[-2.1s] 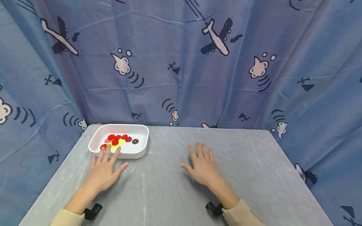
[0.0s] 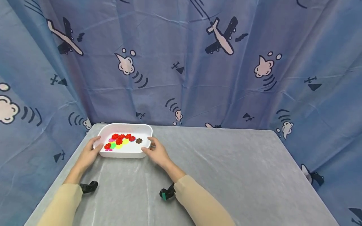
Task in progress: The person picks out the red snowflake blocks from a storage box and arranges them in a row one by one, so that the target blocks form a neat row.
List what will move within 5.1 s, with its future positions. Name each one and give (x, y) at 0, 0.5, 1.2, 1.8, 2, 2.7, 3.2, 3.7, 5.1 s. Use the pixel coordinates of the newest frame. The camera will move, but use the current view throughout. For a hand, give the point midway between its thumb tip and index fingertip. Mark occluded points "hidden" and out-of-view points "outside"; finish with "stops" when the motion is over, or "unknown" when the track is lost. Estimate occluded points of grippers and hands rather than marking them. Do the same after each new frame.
white plastic storage box: (123, 141) (126, 140) (144, 141) (161, 145) (165, 146) (182, 156) (186, 162) stops
red snowflake block: (132, 139) (135, 138) (152, 139) (167, 142) (171, 144) (185, 152) (189, 158) stops
red snowflake block: (119, 142) (122, 141) (139, 142) (154, 146) (157, 148) (172, 156) (176, 160) (174, 162) (174, 162)
red snowflake block: (107, 146) (110, 146) (127, 147) (143, 150) (146, 152) (161, 160) (165, 165) (162, 166) (162, 166)
red snowflake block: (128, 136) (131, 136) (148, 136) (163, 139) (166, 141) (180, 148) (184, 153) (181, 155) (181, 155)
left hand: (109, 140) (111, 139) (129, 141) (145, 144) (149, 146) (164, 155) (168, 160) (169, 162) (168, 164)
right hand: (151, 142) (155, 142) (175, 143) (193, 147) (198, 149) (215, 158) (219, 163) (223, 157) (193, 156)

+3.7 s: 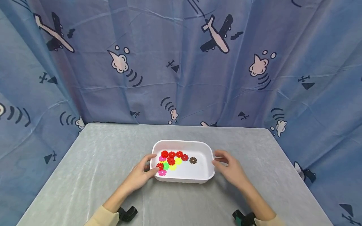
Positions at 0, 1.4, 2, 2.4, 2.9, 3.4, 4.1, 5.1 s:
red snowflake block: (185, 158) (183, 157) (184, 158) (184, 157) (187, 155) (201, 146) (212, 151) (212, 152)
left hand: (164, 162) (163, 164) (163, 163) (163, 163) (162, 163) (158, 163) stops
right hand: (218, 156) (188, 155) (189, 159) (189, 157) (193, 154) (208, 145) (219, 149) (215, 142)

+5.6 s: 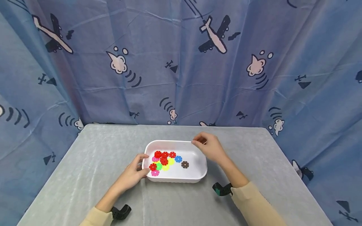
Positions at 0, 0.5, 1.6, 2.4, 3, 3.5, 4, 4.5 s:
red snowflake block: (164, 162) (164, 162) (164, 161) (167, 163) (175, 163) (193, 155) (212, 146) (219, 150)
right hand: (199, 141) (177, 149) (171, 162) (173, 160) (183, 161) (201, 154) (219, 145) (227, 148)

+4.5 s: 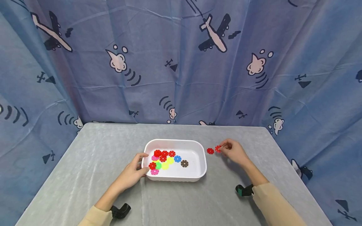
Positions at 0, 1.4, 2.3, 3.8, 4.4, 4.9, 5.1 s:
red snowflake block: (152, 166) (152, 166) (152, 166) (152, 165) (152, 165) (154, 161) (155, 158)
right hand: (226, 148) (225, 140) (196, 143) (159, 164) (159, 164) (162, 160) (163, 159)

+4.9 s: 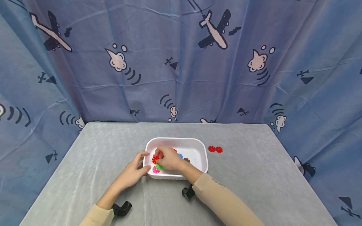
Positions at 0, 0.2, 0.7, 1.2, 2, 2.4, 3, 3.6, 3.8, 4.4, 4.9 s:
red snowflake block: (156, 159) (156, 157) (167, 154) (189, 150) (222, 144) (227, 149) stops
right hand: (163, 159) (164, 157) (174, 153) (196, 150) (229, 144) (234, 147) (233, 148) (226, 137) (219, 135) (194, 141) (183, 148)

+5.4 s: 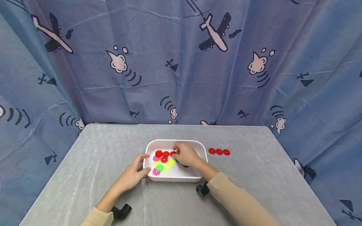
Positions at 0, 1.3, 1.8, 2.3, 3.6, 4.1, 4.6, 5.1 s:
red snowflake block: (173, 154) (172, 157) (172, 155) (174, 155) (221, 146) (232, 149) (234, 152) (234, 153)
right hand: (179, 153) (178, 157) (179, 155) (181, 154) (229, 146) (240, 147) (240, 151) (239, 143)

